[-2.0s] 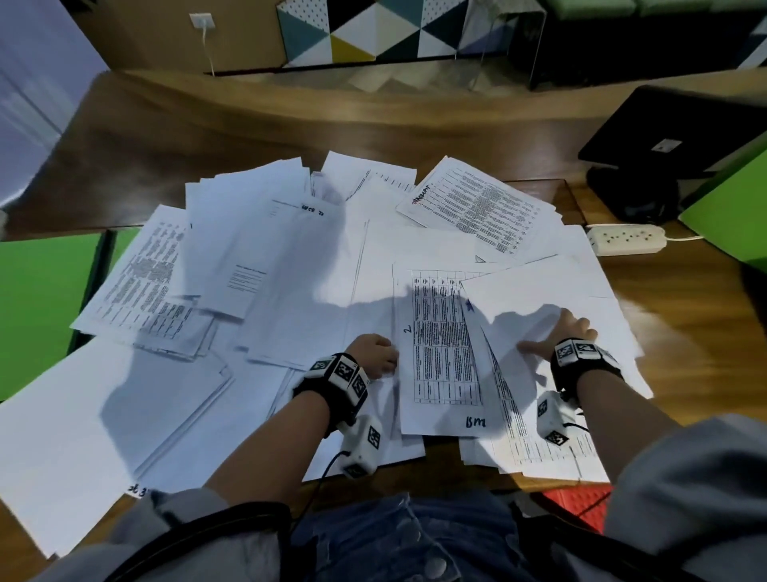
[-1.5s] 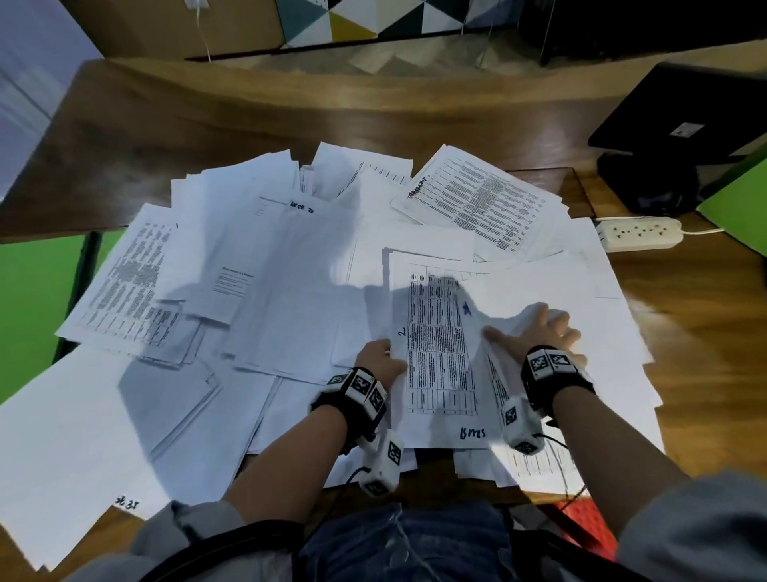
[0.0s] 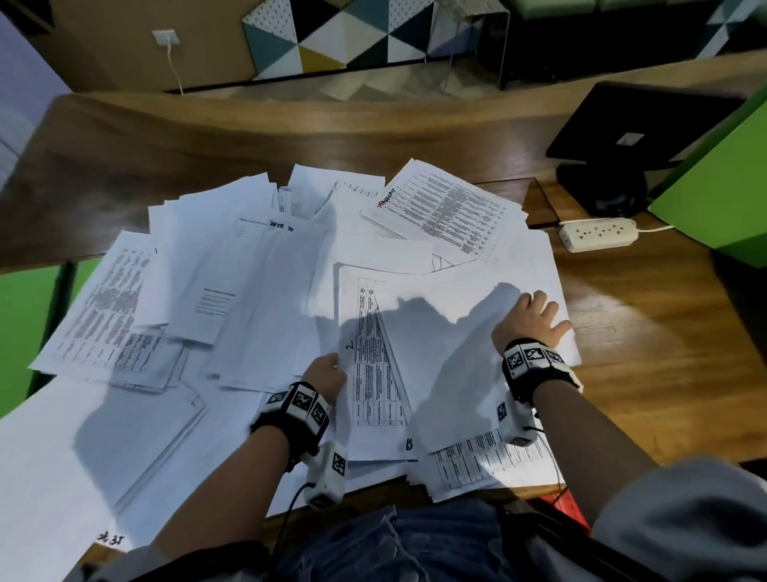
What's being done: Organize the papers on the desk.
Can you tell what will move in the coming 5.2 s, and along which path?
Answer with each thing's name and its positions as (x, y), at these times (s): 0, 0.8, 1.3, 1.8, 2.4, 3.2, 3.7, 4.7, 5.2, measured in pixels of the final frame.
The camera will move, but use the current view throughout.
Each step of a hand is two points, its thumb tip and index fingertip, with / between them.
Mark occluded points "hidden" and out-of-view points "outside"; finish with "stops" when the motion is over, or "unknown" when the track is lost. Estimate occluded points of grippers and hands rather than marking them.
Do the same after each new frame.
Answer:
stack of white papers: (374, 362) (413, 375) (363, 375) (362, 372) (367, 363) (350, 382) (360, 384) (332, 373) (336, 371)
blank white sheets: (455, 348) (413, 359) hidden hidden hidden hidden hidden hidden hidden
loose white sheets: hidden (512, 323) (477, 366) (463, 307) (371, 344) hidden hidden hidden hidden
sheet with red curved line: hidden hidden (526, 466) (526, 466) (526, 466) (588, 425) (592, 420) (441, 349) (449, 344)
left hand: (336, 379)/(346, 375) (353, 378)/(353, 364) (297, 385)/(296, 370) (297, 379)/(297, 368) (305, 339)/(297, 350) (303, 376)/(295, 364) (312, 381)/(301, 358) (301, 365)/(293, 349) (308, 367)/(302, 349)
right hand: (516, 329)/(529, 301) (482, 351)/(512, 338) (489, 364)/(527, 349) (514, 279)/(500, 270) (406, 315)/(419, 315) (501, 343)/(545, 335) (502, 368)/(552, 351) (477, 300)/(513, 286) (488, 317)/(539, 326)

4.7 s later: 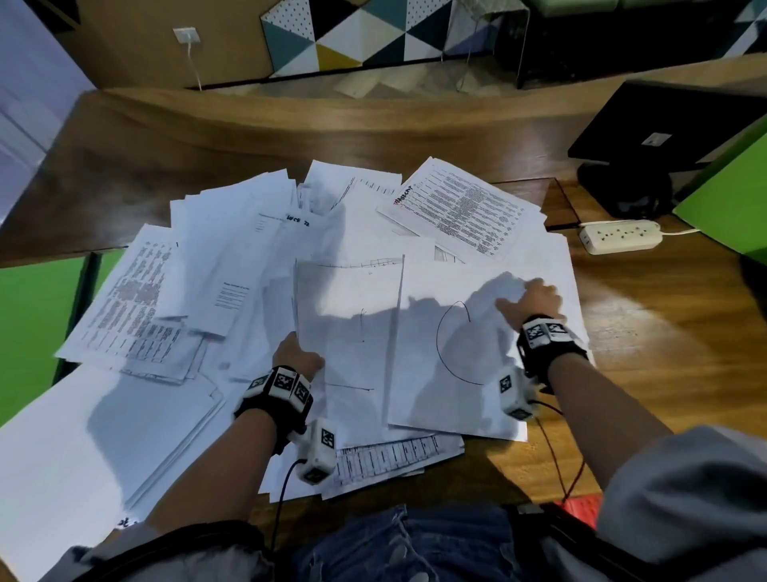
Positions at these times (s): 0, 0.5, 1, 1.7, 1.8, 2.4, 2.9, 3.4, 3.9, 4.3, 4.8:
stack of white papers: (348, 370) (351, 367) (348, 365) (357, 368) (357, 368) (356, 372) (357, 372) (347, 374) (345, 373) (350, 376) (404, 355)
sheet with red curved line: (461, 348) (469, 343) (462, 359) (462, 359) (462, 359) (462, 359) (462, 359) (438, 393) (439, 378) (388, 357) hidden
faintly printed white sheets: (539, 258) (539, 258) (542, 266) (561, 207) (551, 167) (462, 214) (492, 299) (450, 294) (459, 273) (470, 327) (410, 330)
left hand: (317, 360)/(309, 344) (323, 362)/(317, 345) (322, 363)/(316, 343) (331, 365)/(314, 341) (332, 367)/(317, 343) (327, 369)/(321, 349) (333, 370)/(326, 350) (342, 362)/(329, 351) (310, 322)/(326, 352) (312, 322)/(309, 338) (342, 334)/(307, 330)
right hand: (495, 300)/(532, 287) (505, 317)/(557, 328) (546, 314)/(544, 319) (617, 249)/(633, 228) (627, 222)/(642, 199) (561, 226)/(579, 230) (546, 340)/(546, 342) (492, 343)/(499, 332) (514, 314)/(517, 313) (506, 344)/(550, 335) (476, 358)/(479, 314)

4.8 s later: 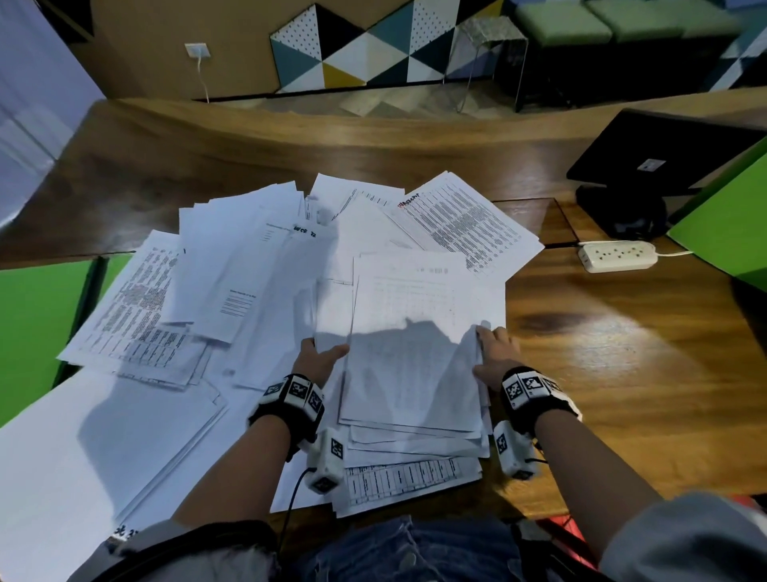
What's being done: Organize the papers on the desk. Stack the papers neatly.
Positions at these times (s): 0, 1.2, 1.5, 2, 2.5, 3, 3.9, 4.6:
stack of white papers: (407, 366) (407, 221) (400, 221) (396, 272) (354, 274) (350, 289) (298, 290) (292, 321)
printed sheets with red heading: (467, 226) (467, 226) (467, 226) (467, 226) (464, 196) (458, 193) (410, 250) (393, 275)
left hand: (347, 343)/(311, 339) (340, 262)/(332, 231) (350, 238)/(311, 219) (364, 282)/(348, 270) (302, 275)/(300, 272) (303, 295)/(294, 293) (271, 309)/(255, 316) (247, 340)/(241, 334)
right hand: (478, 371)/(481, 327) (461, 242)/(457, 228) (456, 221)/(475, 185) (449, 281)/(461, 250) (466, 258)/(470, 243) (446, 288)/(468, 241) (389, 326)/(393, 300) (427, 312)/(455, 299)

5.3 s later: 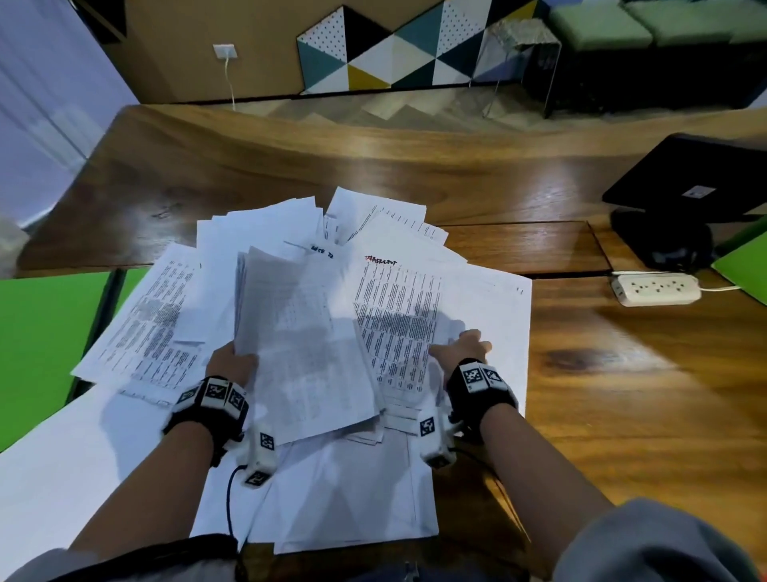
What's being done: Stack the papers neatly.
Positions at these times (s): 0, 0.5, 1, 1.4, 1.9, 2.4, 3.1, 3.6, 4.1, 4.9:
stack of white papers: (306, 346) (312, 340) (349, 371) (379, 357) (382, 357) (380, 361) (353, 361) (323, 345) (324, 345) (371, 362)
printed sheets with red heading: (395, 326) (404, 319) (463, 246) (383, 342) (386, 342) (383, 345) (357, 348) (327, 337) (329, 337) (374, 345)
white sheets with handwritten corner mark: (491, 314) (491, 314) (491, 314) (491, 314) (496, 311) (491, 307) (482, 255) (390, 251) (376, 238) (482, 127)
left hand: (254, 359)/(248, 351) (260, 353)/(257, 345) (307, 364)/(295, 362) (313, 350)/(301, 346) (313, 363)/(306, 354) (312, 363)/(307, 352) (290, 360)/(283, 358) (266, 357)/(259, 359) (267, 361)/(261, 358) (296, 375)/(298, 370)
right hand: (430, 351)/(465, 341) (442, 345)/(443, 341) (516, 303)/(511, 305) (456, 350)/(465, 339) (489, 357)/(536, 349) (485, 342)/(489, 335) (500, 281)/(506, 286) (426, 287)/(436, 298) (425, 281)/(424, 283) (551, 160)/(545, 165)

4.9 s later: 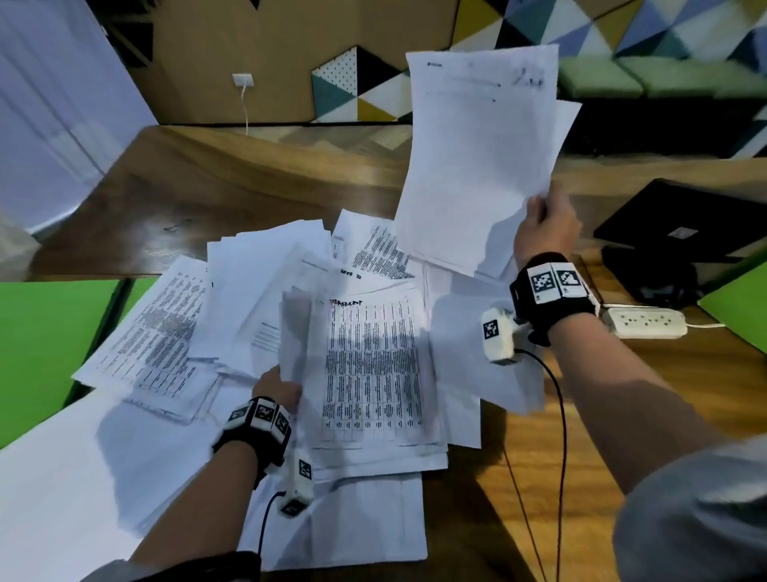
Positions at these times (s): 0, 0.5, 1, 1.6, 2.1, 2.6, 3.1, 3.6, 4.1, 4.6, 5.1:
stack of white papers: (369, 378) (386, 427) (386, 427) (386, 427) (386, 427) (359, 392) (355, 390) (343, 341) (315, 330) (304, 321) (284, 323)
white sheets with handwritten corner mark: (479, 168) (455, 140) (472, 104) (421, 280) (398, 280) (357, 379) (350, 383) hidden hidden hidden hidden
single blank white sheet: (460, 414) (460, 414) (460, 414) (460, 414) (460, 414) (460, 414) (460, 414) (436, 360) (417, 350) (448, 338) (492, 253)
left hand: (294, 390)/(296, 385) (359, 232)/(307, 225) (396, 148)/(381, 142) (401, 257)/(369, 248) (348, 299)/(339, 296) (296, 383)/(258, 374) (303, 380)/(291, 373) (291, 346)/(283, 337) (282, 332)/(274, 326) (257, 335)/(251, 325) (242, 341)/(230, 339)
right hand: (543, 199)/(537, 203) (530, 176)/(522, 175) (547, 144)/(538, 150) (483, 277)/(492, 252) (478, 294)/(468, 293) (435, 361)/(440, 348) (401, 380)/(420, 360) (457, 376)/(476, 372) (432, 363)/(461, 359) (499, 343)/(509, 340) (533, 284)/(554, 275)

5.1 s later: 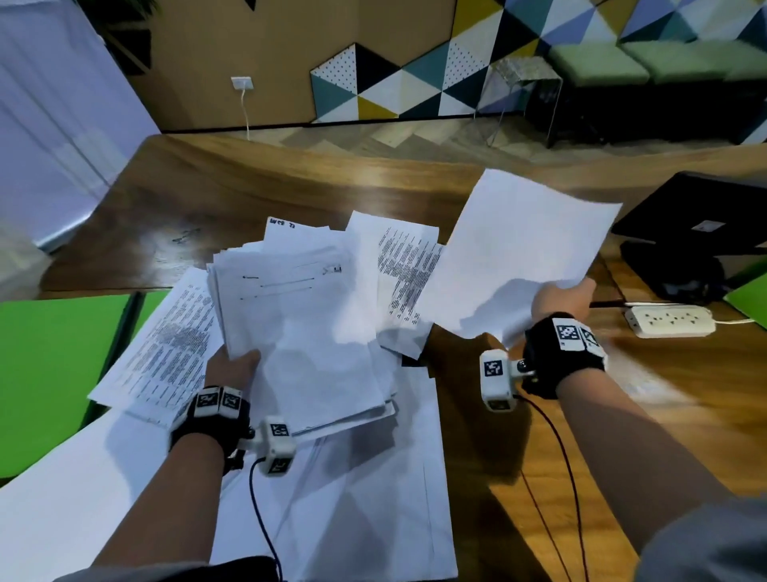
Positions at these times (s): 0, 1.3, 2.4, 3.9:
stack of white papers: (306, 342) (316, 323) (375, 418) (395, 351)
single blank white sheet: (518, 258) (411, 267) (527, 259) hidden
white sheets with printed table: (405, 278) (405, 278) (446, 287) (398, 333)
left hand: (258, 355)/(245, 352) (277, 342)/(267, 344) (329, 402)/(321, 399) (360, 362)/(353, 337)
right hand: (559, 287)/(580, 277) (417, 302)/(438, 306) (505, 307)/(504, 313) (442, 348)/(460, 344)

